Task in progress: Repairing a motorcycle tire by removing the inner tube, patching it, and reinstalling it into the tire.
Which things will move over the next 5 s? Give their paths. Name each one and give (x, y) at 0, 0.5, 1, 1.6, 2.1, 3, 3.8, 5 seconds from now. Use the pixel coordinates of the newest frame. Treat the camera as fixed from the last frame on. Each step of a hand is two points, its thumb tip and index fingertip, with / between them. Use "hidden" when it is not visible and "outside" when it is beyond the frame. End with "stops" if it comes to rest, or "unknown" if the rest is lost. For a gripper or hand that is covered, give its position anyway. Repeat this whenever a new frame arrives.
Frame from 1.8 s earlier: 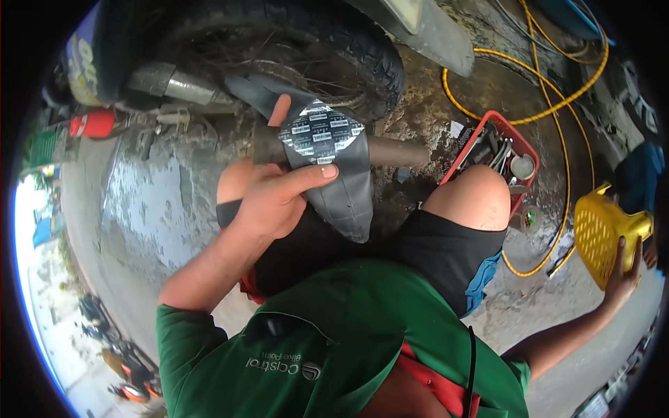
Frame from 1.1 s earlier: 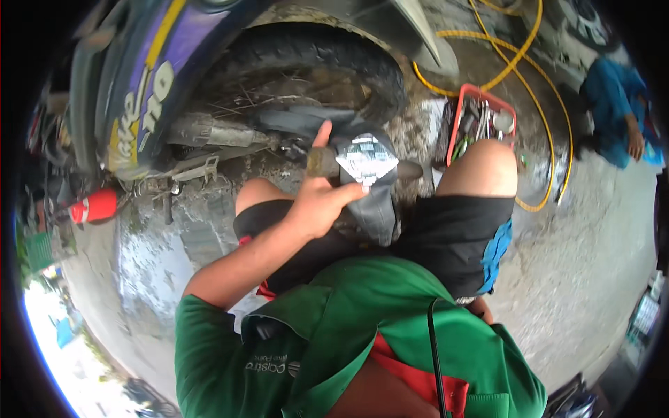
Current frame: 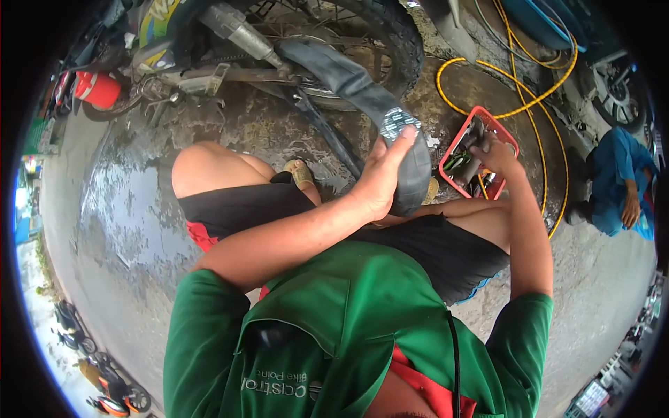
black inner tube with patch: (392, 131) (384, 120) (379, 116) (383, 115) (383, 73) (360, 47) (338, 53) (270, 99)
motorcycle rear wheel with black tire: (324, 42) (324, 42) (319, 38) (333, 46) (331, 46) (339, 44) (336, 56) (340, 47)
left hand: (406, 138)/(416, 139) (386, 126)/(383, 116) (365, 133)/(358, 130) (365, 118)/(364, 116) (385, 65)/(384, 57) (321, 26)/(338, 20) (277, 28)/(302, 5) (219, 49)/(251, 50)
right hand: (472, 150)/(484, 141) (427, 124)/(425, 124) (362, 25)/outside (410, 71)/(426, 63) (433, 42)/(419, 46) (412, 26)/(423, 15) (398, 52)/(420, 32) (414, 52)/(423, 41)

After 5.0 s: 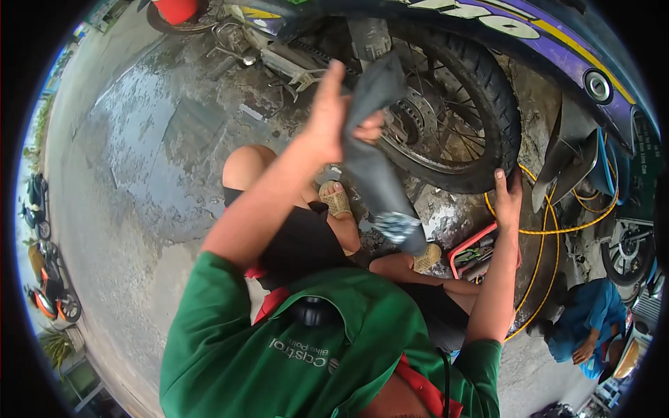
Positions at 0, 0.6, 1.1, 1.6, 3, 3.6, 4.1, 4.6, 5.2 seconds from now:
black inner tube with patch: (366, 152) (275, 94) (298, 65) (281, 95) stops
motorcycle rear wheel with black tire: (434, 110) (425, 108) (425, 107) (425, 112) (453, 123) stops
left hand: (347, 65)/(381, 93) (278, 65)/(262, 60) (280, 65)/(275, 58) (236, 86)/(231, 81) (411, 180)/(410, 178) (403, 166)/(398, 156) (390, 177)/(398, 165) (394, 172)/(400, 161) (385, 178)/(396, 166)
right hand: (498, 169)/(508, 157) (498, 170)/(503, 158) (495, 170)/(503, 157) (510, 180)/(516, 174) (410, 196)/(423, 180) (420, 206)/(434, 189) (412, 196)/(427, 183) (426, 204)/(437, 191) (412, 194)/(428, 184)

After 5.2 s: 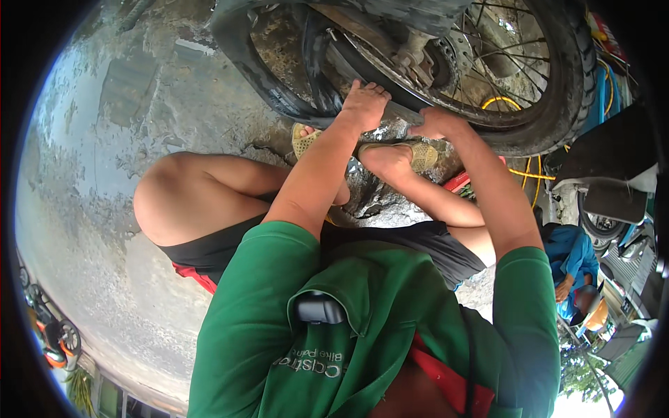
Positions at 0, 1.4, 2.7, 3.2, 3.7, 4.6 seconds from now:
motorcycle rear wheel with black tire: (460, 57) (454, 57) (447, 51) (452, 57) stops
left hand: (374, 111)/(386, 96) (383, 115)/(400, 99) (369, 113)/(382, 93) (375, 107)/(385, 88) (369, 111)/(380, 93) (365, 115)/(378, 96)
right hand: (408, 132)/(423, 118) (400, 134)/(408, 113) (409, 132)/(420, 109) (433, 154)/(443, 130) (395, 132)/(403, 107) (392, 120)/(393, 106)

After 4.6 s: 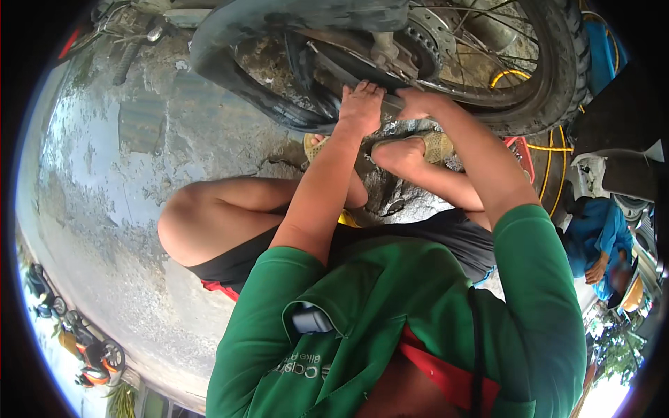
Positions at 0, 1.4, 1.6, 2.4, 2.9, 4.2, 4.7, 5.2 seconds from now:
motorcycle rear wheel with black tire: (444, 42) (442, 43) (441, 58) (441, 58) (437, 56) (443, 52) (443, 47) (444, 44)
left hand: (371, 114)/(380, 93) (381, 105)/(386, 89) (385, 108)/(391, 92) (367, 102)/(373, 79) (365, 104)/(372, 83) (379, 111)/(386, 88) stops
right hand: (399, 114)/(399, 99) (436, 126)/(442, 115) (461, 130)/(462, 123) (390, 104)/(396, 98) (443, 128)/(445, 119) (434, 129)/(445, 120) (424, 129)/(433, 110) (408, 120)/(418, 104)

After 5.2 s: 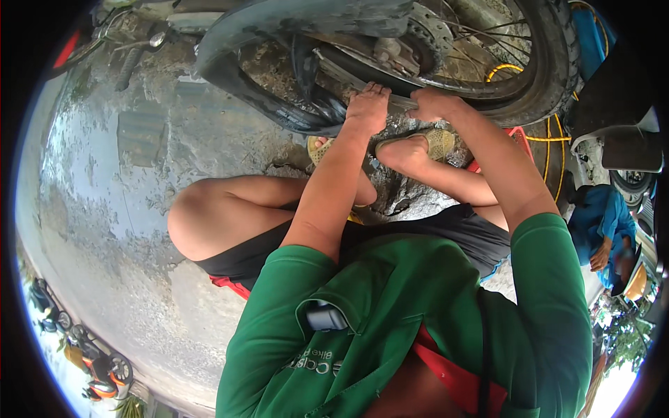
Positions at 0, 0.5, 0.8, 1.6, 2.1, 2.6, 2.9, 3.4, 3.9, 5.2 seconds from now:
green-handled pliers: hidden (498, 168) (498, 168) (487, 166) (496, 181) (473, 176) (455, 167) (445, 152) (411, 86) (399, 91)
motorcycle rear wheel with black tire: (439, 42) (393, 32) (365, 22) (358, 20) (386, 39) (411, 45) (414, 49) (418, 46) (434, 47) (440, 53)
left hand: (379, 114)/(386, 90) (398, 108)/(402, 84) (414, 113)/(405, 92) (412, 114)/(398, 95) (370, 95)/(365, 77) (366, 92)/(373, 82) (375, 100)/(370, 85) (383, 102)/(378, 80) (378, 99)/(378, 80) (374, 88)/(373, 90)
right hand: (409, 118)/(418, 103) (404, 115)/(409, 99) (481, 175)/(482, 165) (477, 184)/(478, 176) (507, 188)/(507, 190) (472, 203)/(477, 199) (462, 201)/(460, 185) (453, 184)/(447, 175) (429, 108)/(429, 100) (419, 104)/(417, 95)

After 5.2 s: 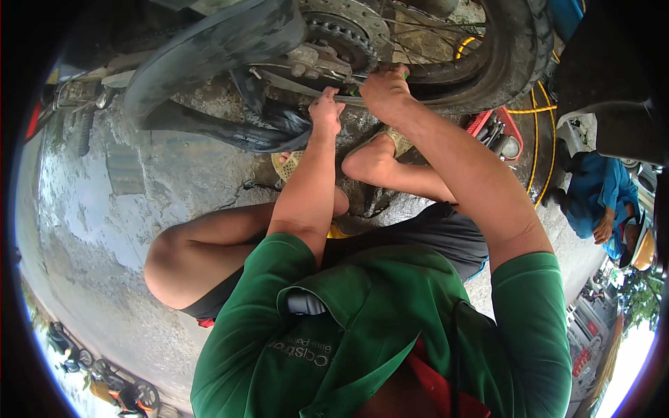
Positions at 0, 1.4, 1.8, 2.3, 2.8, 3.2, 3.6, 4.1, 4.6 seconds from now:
green-handled pliers: (355, 88) (371, 111) (440, 162) (539, 204) (551, 221) (562, 216) (556, 209) (481, 144) (481, 144)
motorcycle rear wheel with black tire: (397, 37) (397, 35) (366, 30) (316, 14) (296, 22) (293, 22) (295, 24) (281, 25) (329, 17)
left hand: (333, 88)/(332, 90) (330, 75)/(330, 85) (326, 70)/(323, 81) (339, 101)/(337, 70) (334, 103)/(328, 71) (329, 102)/(323, 74) (333, 106)/(327, 75) (316, 103)/(321, 78) (341, 115)/(336, 89)
right hand: (379, 99)/(376, 89) (370, 128)/(383, 119) (441, 177)/(447, 161) (536, 213)/(537, 211) (551, 221)/(550, 224) (561, 215)/(562, 219) (550, 211)/(552, 211) (450, 165)/(459, 144) (356, 115)/(351, 101)

